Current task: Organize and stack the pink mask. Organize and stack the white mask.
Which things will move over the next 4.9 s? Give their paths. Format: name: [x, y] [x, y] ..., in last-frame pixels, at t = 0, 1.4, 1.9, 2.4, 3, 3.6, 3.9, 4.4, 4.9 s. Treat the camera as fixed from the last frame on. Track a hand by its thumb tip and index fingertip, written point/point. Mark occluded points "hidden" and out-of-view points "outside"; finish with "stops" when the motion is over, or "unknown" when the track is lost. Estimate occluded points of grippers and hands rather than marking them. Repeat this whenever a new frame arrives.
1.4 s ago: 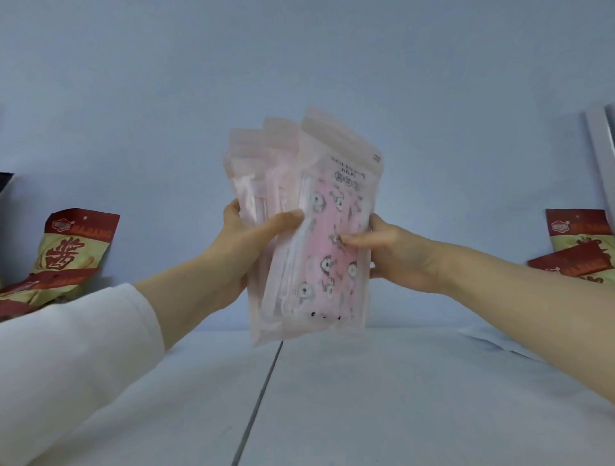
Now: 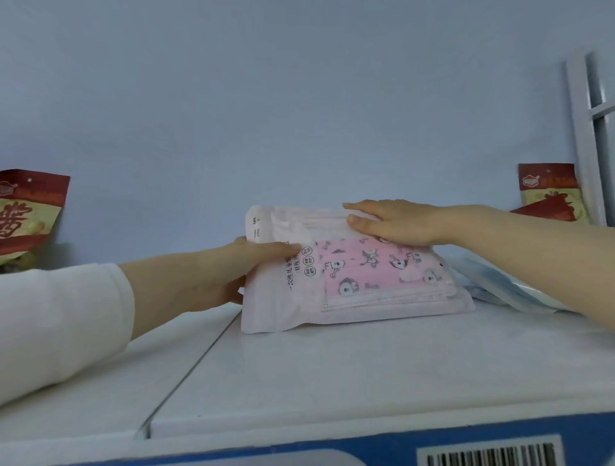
bunch of pink mask packs: [354, 273] [394, 315] [402, 337] [402, 337] [402, 337] hidden hidden hidden hidden
right hand: [344, 216]/[338, 203] [356, 272]/[362, 273] unknown

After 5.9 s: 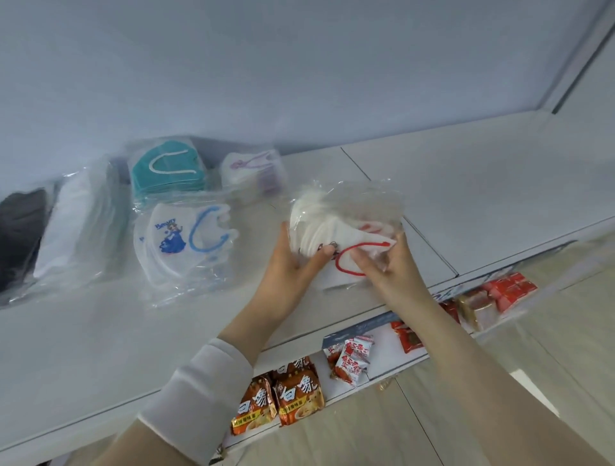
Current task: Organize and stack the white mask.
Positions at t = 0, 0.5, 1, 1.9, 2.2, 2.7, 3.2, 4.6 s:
white masks with red ear loops: [344, 235] [516, 311] outside outside outside outside [567, 116] hidden
left hand: [332, 250]/[319, 223] [503, 294]/[492, 277] outside outside outside outside/[605, 150] [539, 111]/[529, 123] [462, 171]/[429, 152]
right hand: [348, 253]/[367, 220] [515, 328]/[504, 324] outside outside outside outside [558, 116]/[559, 125] [475, 158]/[463, 132]

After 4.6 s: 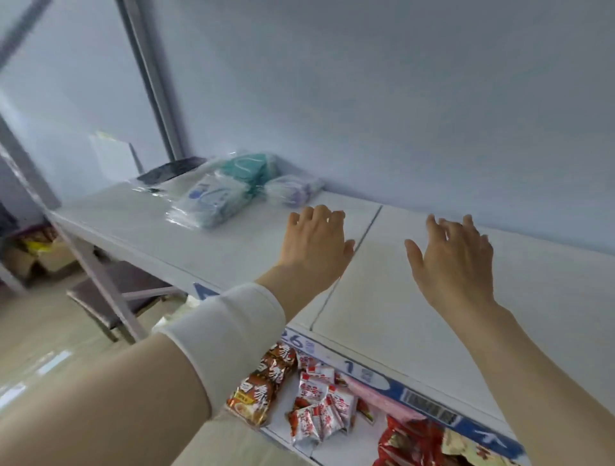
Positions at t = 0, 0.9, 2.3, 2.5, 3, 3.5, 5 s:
white masks with blue ear loops: [209, 200] [190, 193] [173, 184] [157, 173] [165, 193] outside hidden
left hand: [354, 231]/[341, 204] [190, 194]/[187, 199] [184, 196]/[194, 187] [161, 191]/[176, 168] [180, 198]/[192, 187] outside/[275, 447] outside
right hand: [409, 239]/[433, 215] [218, 197]/[255, 204] [196, 205]/[210, 206] [181, 203]/[203, 196] [182, 215]/[197, 207] outside unknown

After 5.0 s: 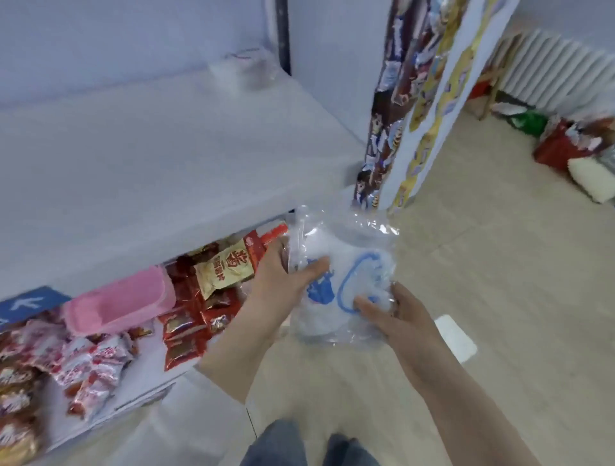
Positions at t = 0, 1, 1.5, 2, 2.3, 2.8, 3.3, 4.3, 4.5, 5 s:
white masks with blue ear loops: [342, 277] [173, 91] [184, 84] stops
left hand: [330, 258]/[312, 237] [150, 80]/[147, 86] unknown
right hand: [355, 300]/[358, 290] [182, 88]/[187, 93] [192, 75]/[215, 71] [191, 79]/[217, 67] [192, 94]/[214, 70] [19, 152]/[18, 104] outside outside outside outside

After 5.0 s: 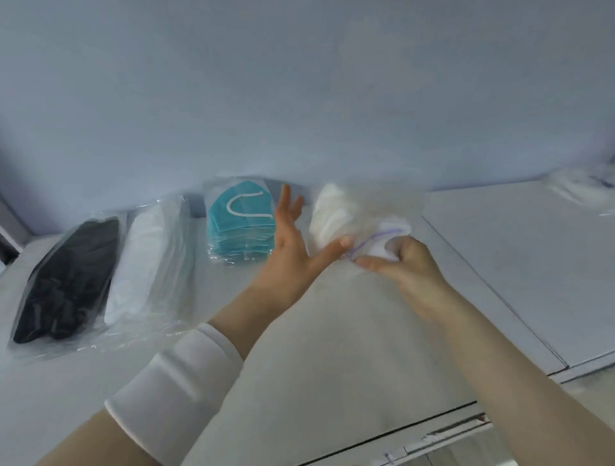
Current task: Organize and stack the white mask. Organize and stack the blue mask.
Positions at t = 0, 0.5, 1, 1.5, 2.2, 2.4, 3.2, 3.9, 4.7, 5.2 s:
white masks with purple ear loops: [363, 225] [409, 271] outside outside outside outside outside [554, 195] stops
left hand: [350, 241]/[291, 185] [397, 259]/[382, 251] outside outside outside outside outside [537, 190]/[521, 196] [544, 180]/[507, 184] [525, 212]/[497, 190]
right hand: [350, 257]/[393, 256] [391, 305]/[400, 285] outside outside outside outside outside [578, 203]/[589, 192] [589, 211]/[586, 201] [561, 230]/[551, 202]

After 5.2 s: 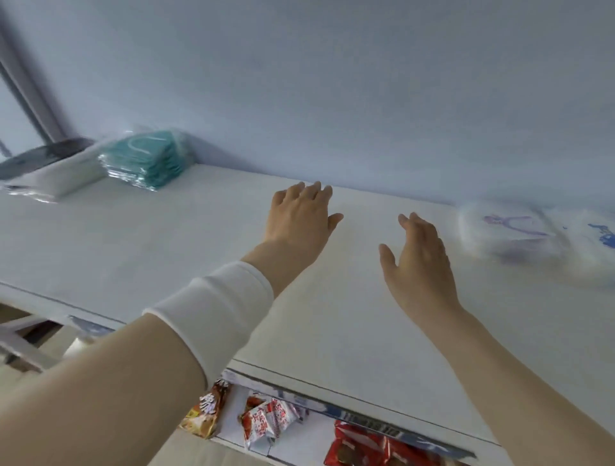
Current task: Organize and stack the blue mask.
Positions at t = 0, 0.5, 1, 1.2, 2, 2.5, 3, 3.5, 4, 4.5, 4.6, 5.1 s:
stack of teal-blue masks: [146, 159] [146, 159] [146, 159] [146, 156] [154, 157] [92, 186] [14, 202] outside outside outside outside hidden
left hand: [338, 206]/[328, 176] [37, 186]/[39, 155] [80, 144]/[81, 138] [105, 140]/[110, 150] [136, 149]/[141, 159] [18, 185]/[81, 165] outside/[23, 178] outside outside outside outside unknown
right hand: [384, 243]/[401, 211] [120, 208]/[147, 182] [133, 146]/[181, 157] [137, 136]/[176, 162] [136, 160]/[154, 171] [51, 210]/[107, 190] outside/[24, 205] outside outside outside outside unknown

